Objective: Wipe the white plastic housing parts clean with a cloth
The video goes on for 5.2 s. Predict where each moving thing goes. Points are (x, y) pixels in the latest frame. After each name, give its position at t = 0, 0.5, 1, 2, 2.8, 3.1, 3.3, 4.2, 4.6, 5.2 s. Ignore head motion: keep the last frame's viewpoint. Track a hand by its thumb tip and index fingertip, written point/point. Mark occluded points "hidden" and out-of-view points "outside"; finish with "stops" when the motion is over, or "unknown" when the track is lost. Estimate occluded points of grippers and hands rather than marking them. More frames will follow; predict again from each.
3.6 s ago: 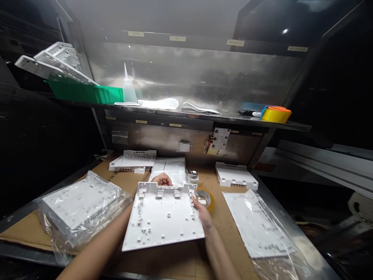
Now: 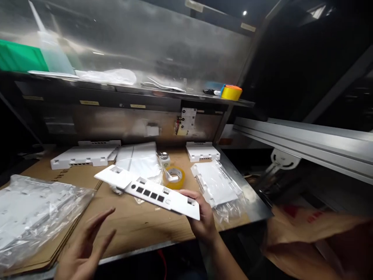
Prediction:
white plastic router housing: (149, 194) (141, 221) (135, 224) (150, 216) (141, 212) (138, 214) (138, 212) (129, 218) (117, 219) (85, 216)
right hand: (181, 208)/(180, 192) (189, 213)/(192, 191) (186, 209)/(187, 192) (184, 205)/(182, 193) (198, 212)/(188, 204) (195, 214)/(186, 205) (191, 212)/(183, 202) (191, 199)/(188, 194) (174, 178)/(174, 178) (172, 173)/(175, 175)

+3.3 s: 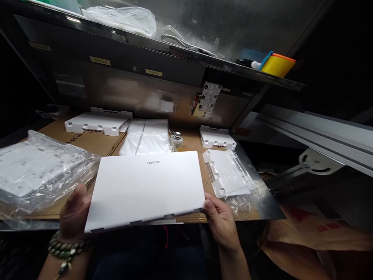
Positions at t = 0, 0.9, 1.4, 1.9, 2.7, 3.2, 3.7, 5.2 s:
white plastic router housing: (147, 189) (138, 194) (126, 193) (92, 184) (111, 180) (118, 178) (151, 170) (136, 171)
small white wiping cloth: (185, 160) (185, 160) (183, 159) (181, 158) (92, 195) (197, 143) hidden (93, 231)
left hand: (91, 184)/(112, 170) (123, 202)/(127, 194) (105, 209)/(113, 200) (78, 202)/(76, 195) (101, 203)/(106, 191) (108, 200)/(113, 192) (82, 161)/(124, 157) (109, 169)/(97, 150)
right hand: (205, 201)/(196, 189) (204, 187)/(200, 180) (185, 160)/(184, 160) (183, 155)/(186, 157) (110, 198)/(98, 186) (191, 146)/(192, 143) unknown

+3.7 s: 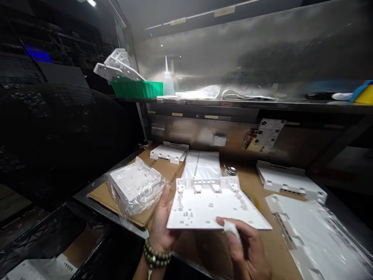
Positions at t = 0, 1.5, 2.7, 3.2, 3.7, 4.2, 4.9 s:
white plastic router housing: (213, 206) (203, 204) hidden hidden (204, 233) (219, 229) (220, 217)
small white wiping cloth: hidden (182, 253) (263, 213) (252, 205) (210, 198) (248, 192) (238, 205)
left hand: (169, 186)/(189, 187) (187, 197)/(176, 178) unknown

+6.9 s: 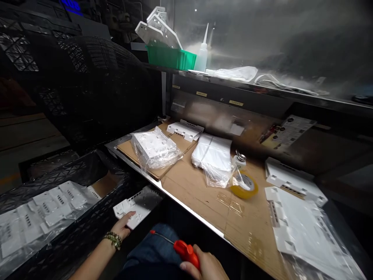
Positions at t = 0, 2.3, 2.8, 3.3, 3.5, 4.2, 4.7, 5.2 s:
white plastic router housing: (138, 207) hidden (212, 215) (246, 214) (246, 210) (245, 207) (265, 244) (287, 243)
red air blow gun: (184, 251) (190, 237) (202, 241) (216, 244) stops
right hand: (183, 263)/(189, 259) (193, 252)/(195, 247) (262, 251)/(265, 229) (297, 254)/(301, 238) (299, 266)/(292, 245) (304, 279)/(294, 256) (313, 268)/(293, 257) outside/(324, 272)

